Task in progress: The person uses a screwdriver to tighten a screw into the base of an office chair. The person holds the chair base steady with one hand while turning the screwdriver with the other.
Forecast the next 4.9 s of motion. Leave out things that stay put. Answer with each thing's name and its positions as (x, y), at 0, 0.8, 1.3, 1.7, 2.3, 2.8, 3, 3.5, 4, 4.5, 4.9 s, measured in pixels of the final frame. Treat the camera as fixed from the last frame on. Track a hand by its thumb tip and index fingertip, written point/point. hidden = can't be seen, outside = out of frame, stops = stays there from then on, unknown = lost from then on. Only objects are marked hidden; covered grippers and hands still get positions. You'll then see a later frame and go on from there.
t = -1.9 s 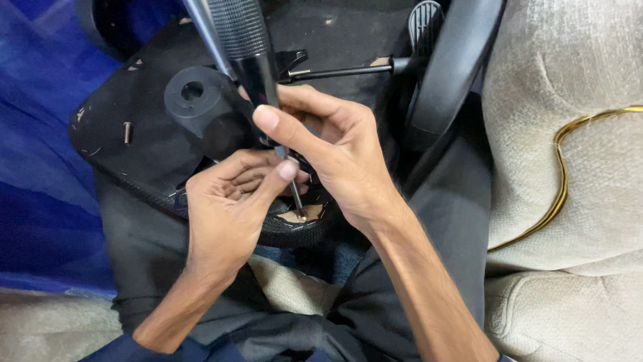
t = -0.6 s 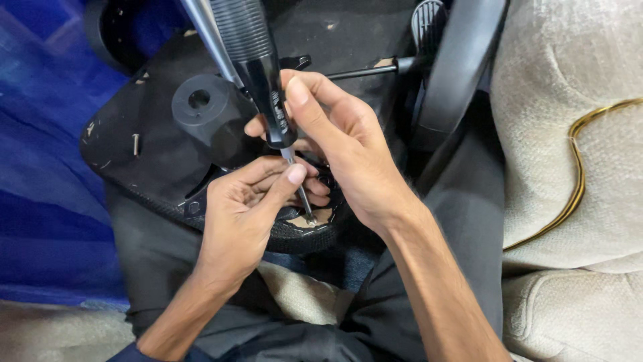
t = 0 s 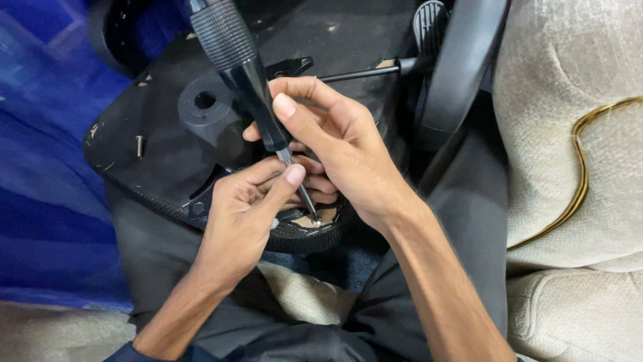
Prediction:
black-handled screwdriver: (258, 103) (268, 97) (265, 102) (263, 96) (271, 96) (273, 99) (262, 96) (263, 97) (272, 95) stops
left hand: (298, 170)/(321, 166) (305, 170)/(312, 156) (298, 167)/(317, 156) (304, 170)/(313, 155) (301, 172)/(306, 160) (300, 172)/(310, 158) (302, 171)/(308, 159) (298, 168)/(309, 162) (290, 166)/(314, 157) (302, 172)/(307, 165) (295, 169)/(311, 160)
right hand: (285, 101)/(260, 97) (281, 97)/(259, 81) (290, 90)/(250, 110) (270, 109)/(261, 98) (264, 121)/(254, 100) (287, 96)/(251, 111) (272, 109)/(262, 104) (282, 100)/(264, 99) (273, 109)/(265, 99) (267, 120)/(259, 94) (288, 100)/(258, 97)

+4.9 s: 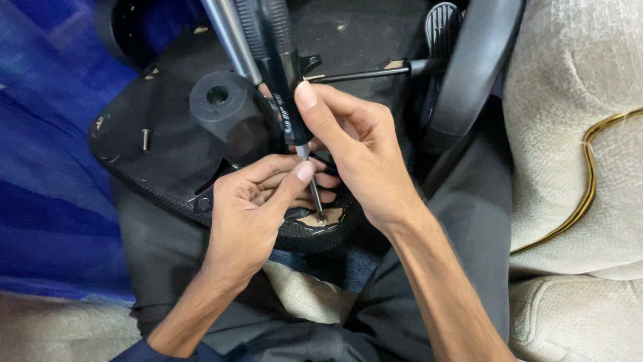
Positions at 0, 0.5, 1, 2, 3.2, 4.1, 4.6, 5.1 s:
right hand: (306, 100)/(274, 96) (306, 96)/(275, 102) (297, 106)/(280, 96) (299, 94)/(269, 117) (296, 104)/(278, 93) (312, 88)/(269, 107) (284, 108)/(278, 88) (308, 85)/(280, 65)

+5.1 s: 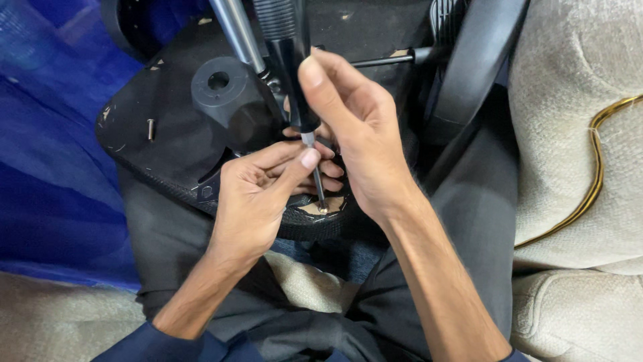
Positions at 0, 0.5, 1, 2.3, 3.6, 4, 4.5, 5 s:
black-handled screwdriver: (296, 88) (286, 88) (280, 85) (291, 89) stops
right hand: (312, 73)/(286, 55) (303, 70)/(268, 71) (300, 82)/(284, 71) (303, 83)/(292, 50) (295, 85)/(277, 79) (317, 72)/(264, 85) (306, 82)/(284, 83) (287, 72)/(269, 71)

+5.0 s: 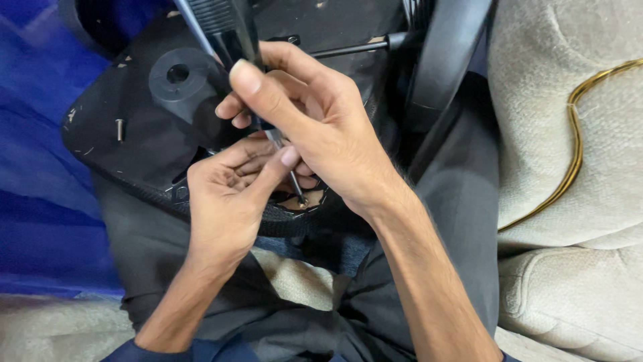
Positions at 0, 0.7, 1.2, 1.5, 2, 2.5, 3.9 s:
black-handled screwdriver: (251, 84) (252, 89) (264, 90) (259, 91) (254, 93) (253, 96) (266, 102)
small metal screw: (302, 203) (303, 203) (305, 203) (303, 204) (301, 207) (294, 210) (291, 214)
left hand: (290, 153)/(296, 144) (280, 149)/(295, 135) (272, 145)/(298, 130) (281, 147)/(296, 131) (280, 149)/(301, 138) (284, 151)/(294, 148) (285, 161)/(297, 151)
right hand: (238, 66)/(225, 67) (260, 67)/(238, 93) (261, 49)/(230, 70) (259, 57)/(241, 67) (265, 59)/(240, 63) (233, 32)/(229, 51) (237, 8)/(226, 36)

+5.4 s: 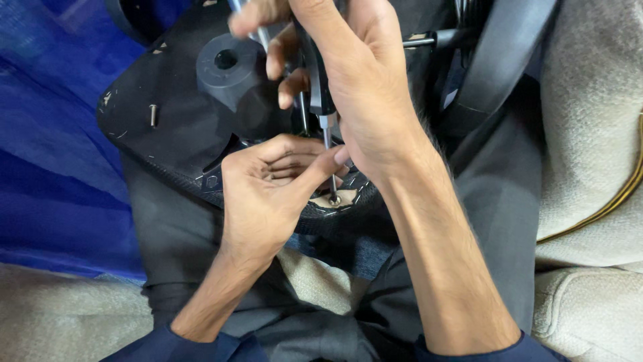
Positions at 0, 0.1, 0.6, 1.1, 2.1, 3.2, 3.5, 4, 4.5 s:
black-handled screwdriver: (318, 80) (313, 80) (300, 86) (305, 88) (310, 88) (311, 84) (314, 83) (317, 82) (312, 79)
left hand: (338, 157)/(336, 155) (338, 154)/(334, 155) (334, 163)/(348, 166) (339, 165)/(338, 171) (336, 169)/(330, 164) (331, 166)/(349, 144) stops
right hand: outside/(273, 30) outside/(275, 15) outside/(261, 25) outside/(279, 21) (283, 5)/(276, 21) outside/(278, 15) outside/(278, 13) outside/(274, 7) outside/(282, 10)

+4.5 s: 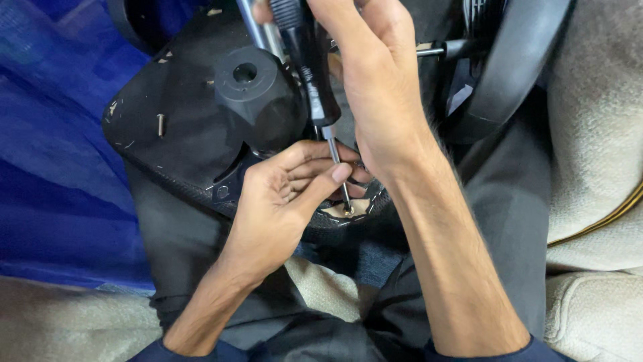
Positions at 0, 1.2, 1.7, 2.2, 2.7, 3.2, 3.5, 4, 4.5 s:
left hand: (342, 170)/(355, 155) (336, 160)/(357, 148) (332, 158)/(353, 147) (340, 160)/(340, 158) (346, 161)/(345, 160) (334, 157)/(349, 152) (345, 162)/(343, 166) (337, 157)/(351, 155) (334, 160)/(353, 157)
right hand: outside/(289, 22) outside/(287, 16) outside/(287, 21) outside/(280, 18) (282, 23)/(277, 45) (313, 5)/(283, 48) outside/(276, 9) outside/(280, 28) outside/(286, 33)

